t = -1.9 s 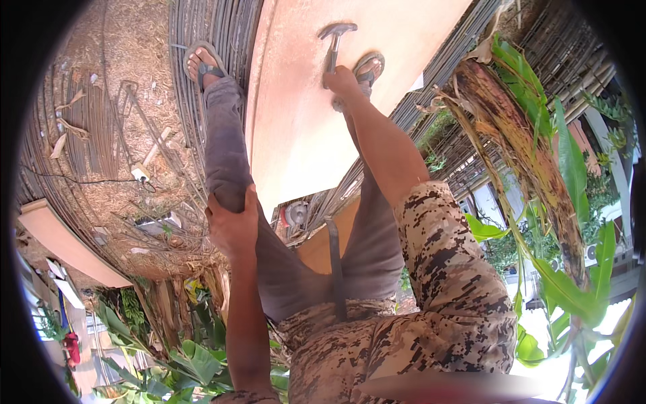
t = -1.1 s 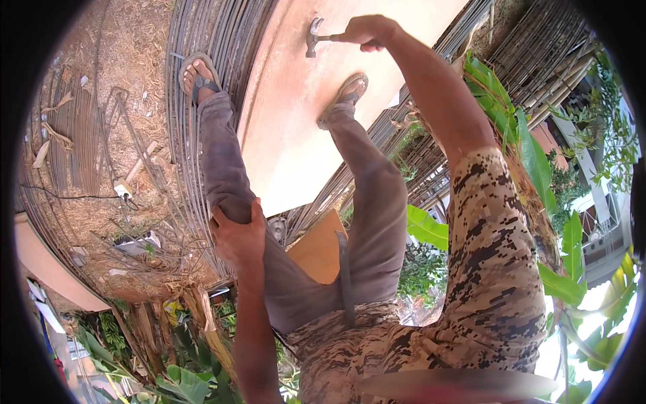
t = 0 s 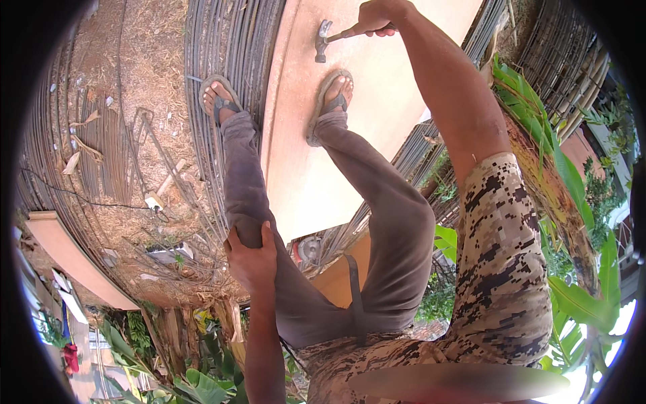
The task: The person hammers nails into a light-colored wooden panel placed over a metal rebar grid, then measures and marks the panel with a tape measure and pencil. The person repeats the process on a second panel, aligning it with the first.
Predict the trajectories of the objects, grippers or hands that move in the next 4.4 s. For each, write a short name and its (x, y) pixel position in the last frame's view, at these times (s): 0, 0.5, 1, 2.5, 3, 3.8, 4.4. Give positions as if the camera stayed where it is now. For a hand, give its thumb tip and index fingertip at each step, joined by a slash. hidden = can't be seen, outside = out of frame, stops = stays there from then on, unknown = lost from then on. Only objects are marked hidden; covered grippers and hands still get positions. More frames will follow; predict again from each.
claw hammer with black grip: (347, 33) (348, 35) (347, 47) (337, 317) hidden hidden hidden
left hand: (267, 224)/(231, 227) (263, 225)/(231, 227) (267, 222)/(232, 223) (81, 223)/(87, 195) (64, 178)/(67, 175) unknown
right hand: (346, 45)/(379, 43) (355, 29)/(373, 36) (362, 51)/(375, 58) (374, 320)/(356, 292) unknown

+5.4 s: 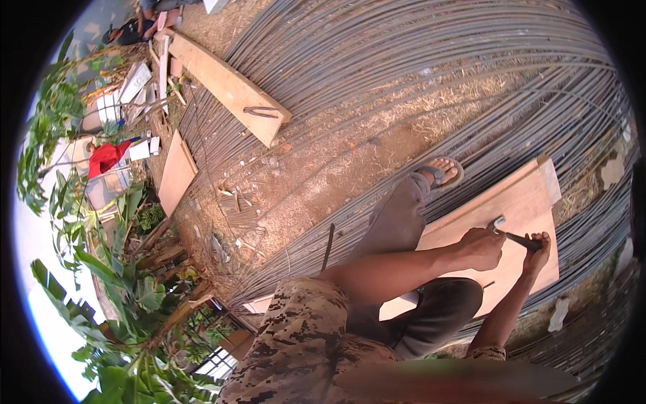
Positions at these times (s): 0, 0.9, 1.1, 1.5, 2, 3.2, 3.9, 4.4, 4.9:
claw hammer with black grip: (516, 238) (510, 228) (511, 226) (513, 226) (493, 228) (509, 234) stops
left hand: (495, 253)/(491, 246) (491, 272)/(491, 257) (490, 281)/(491, 268) (508, 262)/(510, 255) (509, 276)/(506, 264) (492, 244)/(497, 237) (491, 245)/(495, 239) stops
right hand: (546, 237)/(543, 234) (548, 225)/(540, 222) (547, 222)/(539, 218) (552, 218)/(544, 223) (552, 223)/(542, 228) (546, 228)/(538, 234) stops

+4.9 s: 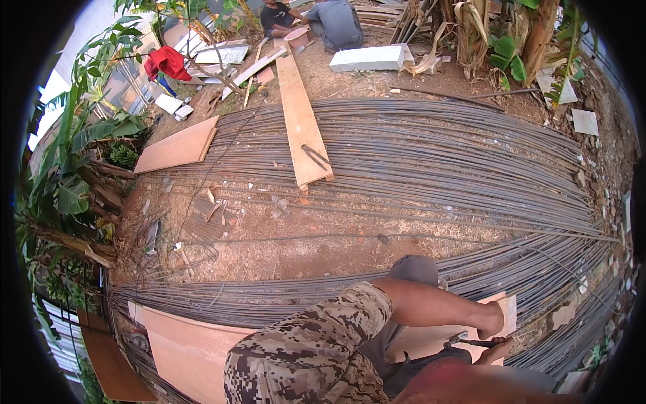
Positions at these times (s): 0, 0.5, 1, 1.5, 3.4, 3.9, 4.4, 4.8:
claw hammer with black grip: (476, 343) (477, 342) (475, 343) (471, 342) (461, 340) stops
left hand: (477, 332)/(479, 329) (474, 334)/(477, 331) (475, 337)/(478, 335) (475, 338)/(477, 336) (474, 343)/(475, 342) stops

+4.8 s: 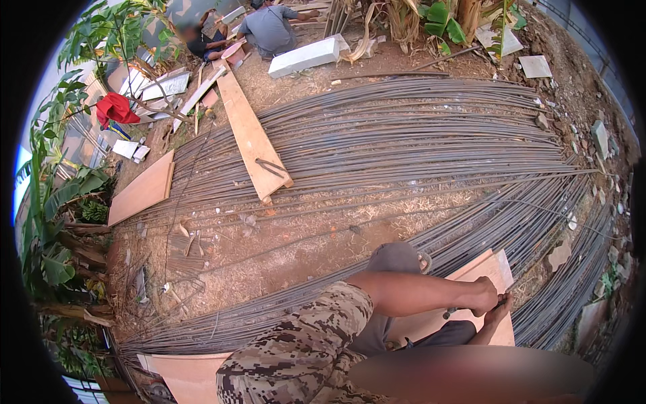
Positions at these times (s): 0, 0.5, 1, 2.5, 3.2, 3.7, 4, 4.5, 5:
claw hammer with black grip: (457, 309) (456, 309) (458, 309) (476, 305) (475, 306) (475, 306) (474, 307) (476, 307) (480, 306)
left hand: (470, 307)/(473, 306) (471, 308)/(474, 307) (475, 306)/(484, 302) (479, 280)/(479, 279) (480, 282)/(481, 281) (479, 285)/(481, 284) (479, 286)/(481, 285) (482, 290)/(484, 287) (495, 295)/(494, 289)

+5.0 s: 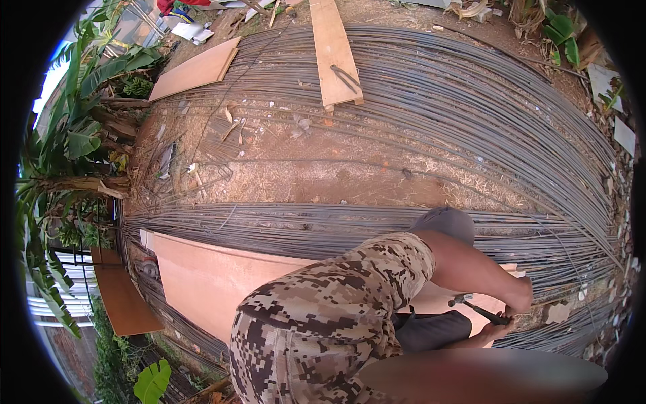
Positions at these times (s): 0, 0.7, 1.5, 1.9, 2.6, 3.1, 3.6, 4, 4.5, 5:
left hand: (503, 312)/(505, 306) (502, 296)/(503, 294) (495, 310)/(498, 300) (491, 333)/(501, 320) (355, 94)/(342, 89) (387, 163)/(398, 151) (414, 247)/(425, 229) (419, 246)/(429, 231) (415, 250)/(426, 231) (435, 255)/(444, 237)
right hand: (515, 320)/(512, 316) (518, 317)/(509, 317) (510, 315)/(503, 313) (516, 314)/(503, 315) (518, 306)/(509, 301) (519, 308)/(509, 307) (521, 320)/(510, 316) (521, 315)/(513, 314) (513, 317)/(505, 317) (503, 329)/(492, 330)

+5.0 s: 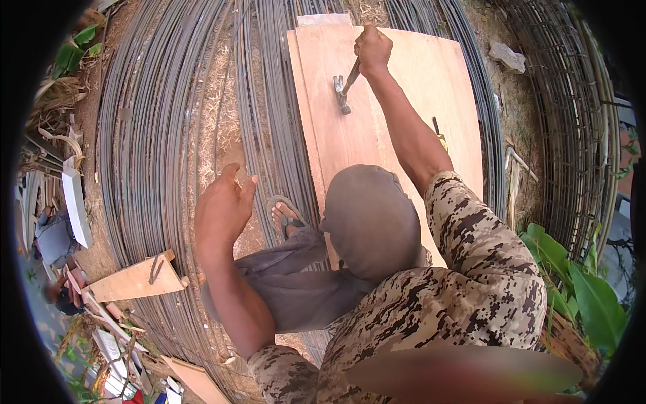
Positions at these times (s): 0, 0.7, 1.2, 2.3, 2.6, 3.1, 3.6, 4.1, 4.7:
claw hammer with black grip: (353, 74) (363, 100) (408, 125) hidden hidden hidden hidden hidden hidden
left hand: (250, 181)/(230, 170) (278, 154)/(262, 143) (327, 94)/(329, 108) (318, 275)/(323, 290) outside outside outside outside/(233, 391) outside
right hand: (364, 22)/(369, 38) (383, 77)/(384, 100) (502, 147)/(481, 164) unknown

